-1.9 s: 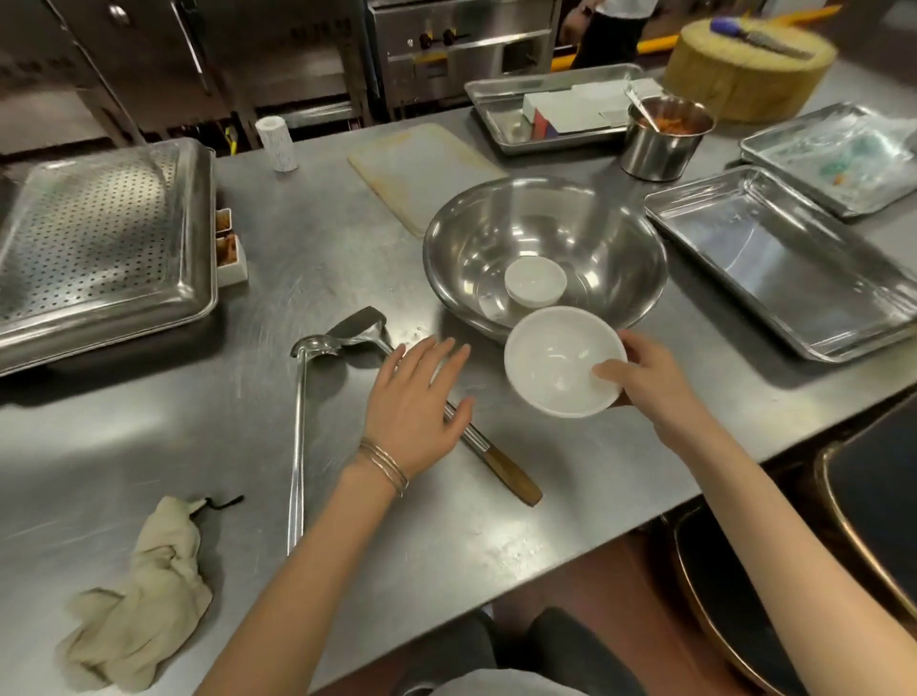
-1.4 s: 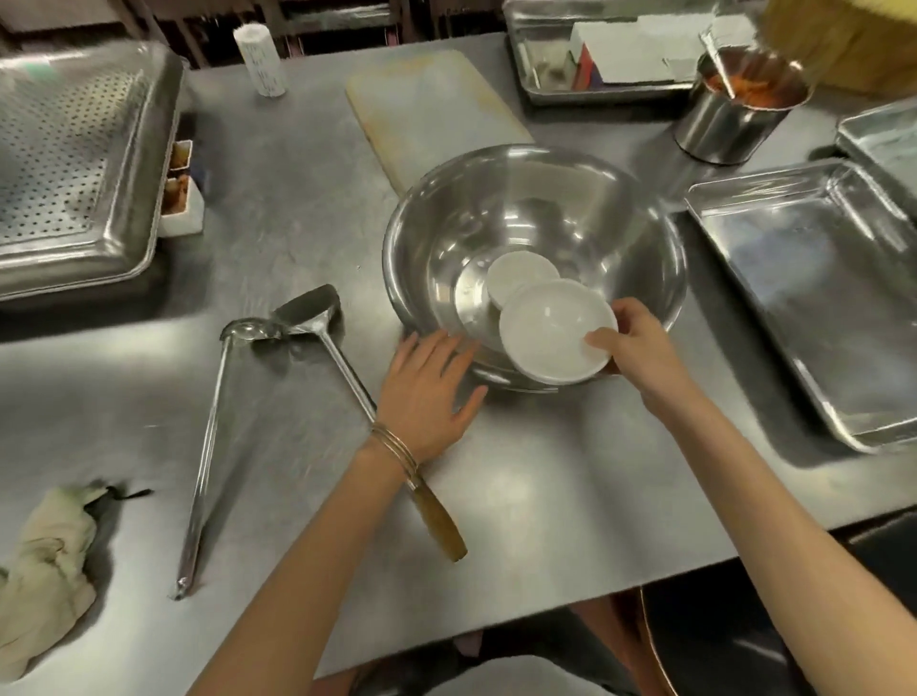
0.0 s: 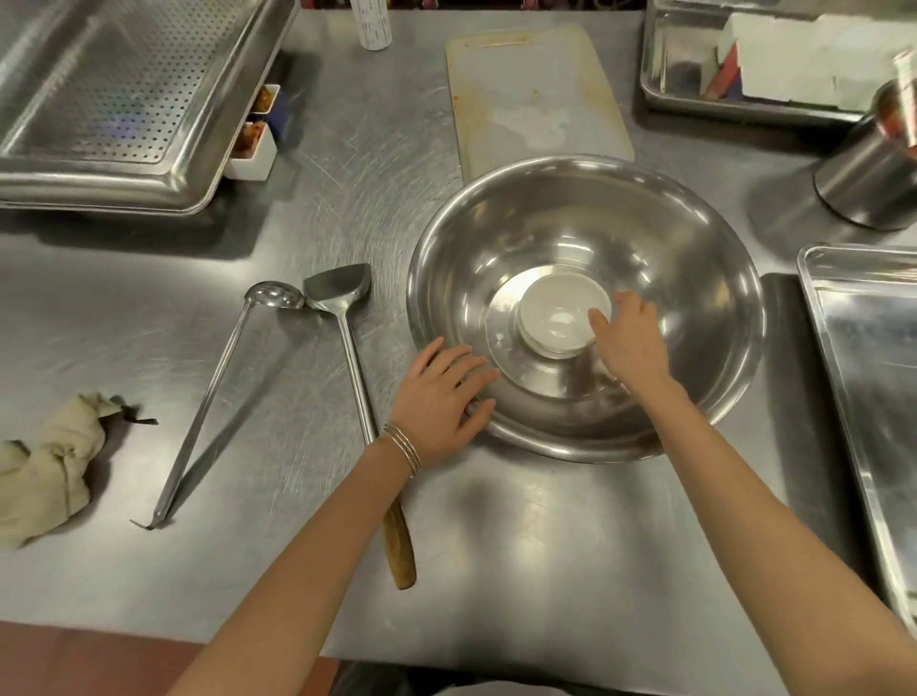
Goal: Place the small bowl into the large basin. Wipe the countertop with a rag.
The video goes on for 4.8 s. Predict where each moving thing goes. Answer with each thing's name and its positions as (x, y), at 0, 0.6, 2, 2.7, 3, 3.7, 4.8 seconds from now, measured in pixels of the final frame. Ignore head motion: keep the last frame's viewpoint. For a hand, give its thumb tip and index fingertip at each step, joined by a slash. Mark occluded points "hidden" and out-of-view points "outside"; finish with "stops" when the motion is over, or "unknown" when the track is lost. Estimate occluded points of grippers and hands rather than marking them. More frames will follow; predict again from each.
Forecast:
small white bowl: (563, 310) (466, 360) hidden hidden hidden hidden hidden
beige rag with black loop: (50, 466) (50, 466) (47, 476) (92, 440) (126, 408) (43, 337) outside
left hand: (488, 396)/(489, 378) (247, 533)/(269, 478) outside outside/(1, 441) outside/(3, 442) outside outside
right hand: (593, 310)/(615, 298) (315, 552)/(341, 487) outside/(51, 424) outside/(90, 407) (62, 408)/(116, 381) outside/(35, 340) outside

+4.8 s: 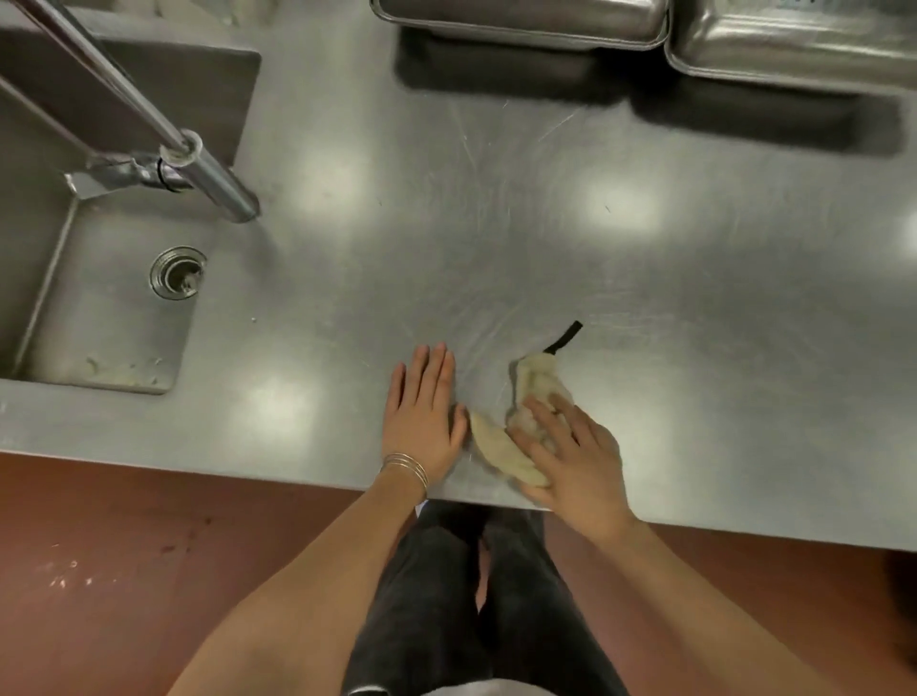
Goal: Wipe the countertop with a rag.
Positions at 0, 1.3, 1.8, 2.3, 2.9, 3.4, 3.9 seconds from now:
beige rag with black loop: (527, 420) (575, 99) (453, 71) (438, 112) (336, 199) (215, 266) (236, 247)
left hand: (459, 403)/(443, 356) (480, 279)/(470, 234) (483, 282)/(474, 236) (425, 343)/(415, 300) (339, 420)/(347, 374) (238, 480)/(257, 428) (220, 485)/(249, 437)
right hand: (509, 462)/(515, 419) (545, 113)/(561, 91) (433, 98)/(437, 69) (414, 142)/(419, 121) (320, 240)/(323, 210) (206, 312)/(205, 285) (238, 288)/(237, 261)

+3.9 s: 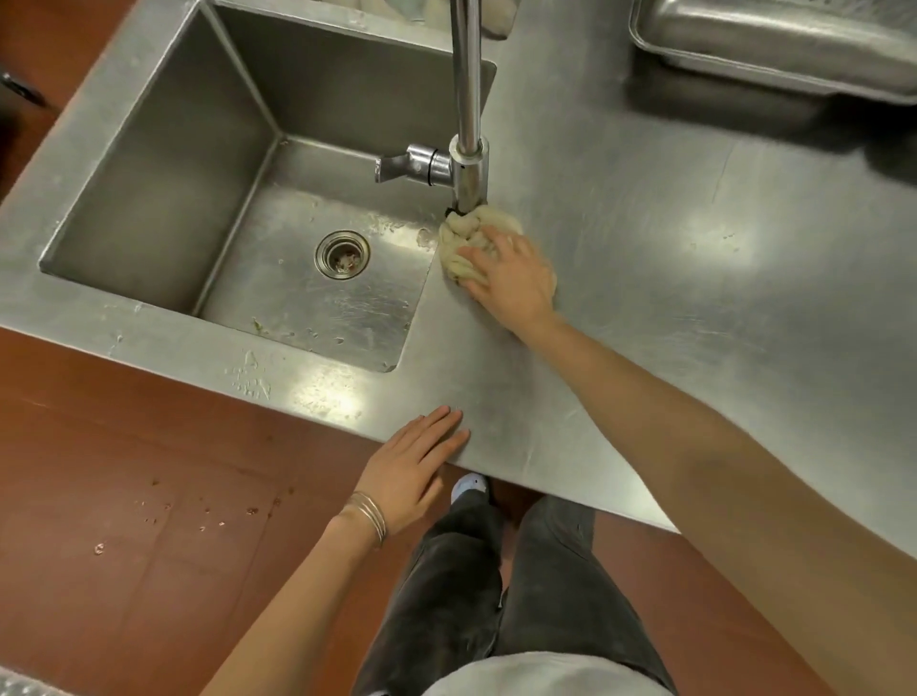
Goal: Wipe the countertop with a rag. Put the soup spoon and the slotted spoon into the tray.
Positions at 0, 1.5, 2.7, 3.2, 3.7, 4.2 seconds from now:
beige rag with black loop: (480, 247) (793, 380) (767, 402) stops
left hand: (439, 470)/(462, 427) (660, 382)/(667, 341) outside outside outside outside
right hand: (466, 284)/(464, 259) (769, 407)/(785, 379) outside outside outside outside

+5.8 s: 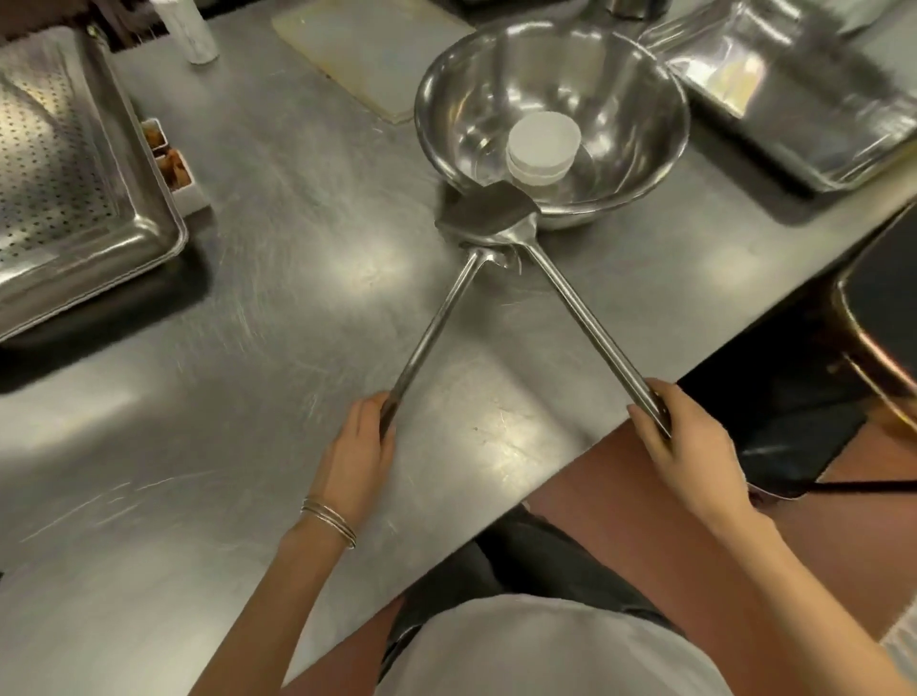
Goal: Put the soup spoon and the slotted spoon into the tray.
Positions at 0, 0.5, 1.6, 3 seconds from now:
steel soup ladle: (434, 333) (636, 282) (785, 82) (771, 94)
steel spatula with wooden handle: (580, 313) (762, 306) (855, 92) (774, 71)
left hand: (392, 429)/(389, 399) (574, 358)/(577, 330) (753, 137)/(746, 128) (774, 121)/(759, 111)
right hand: (631, 411)/(639, 384) (798, 419)/(806, 392) (889, 150)/(888, 143) (811, 101)/(808, 93)

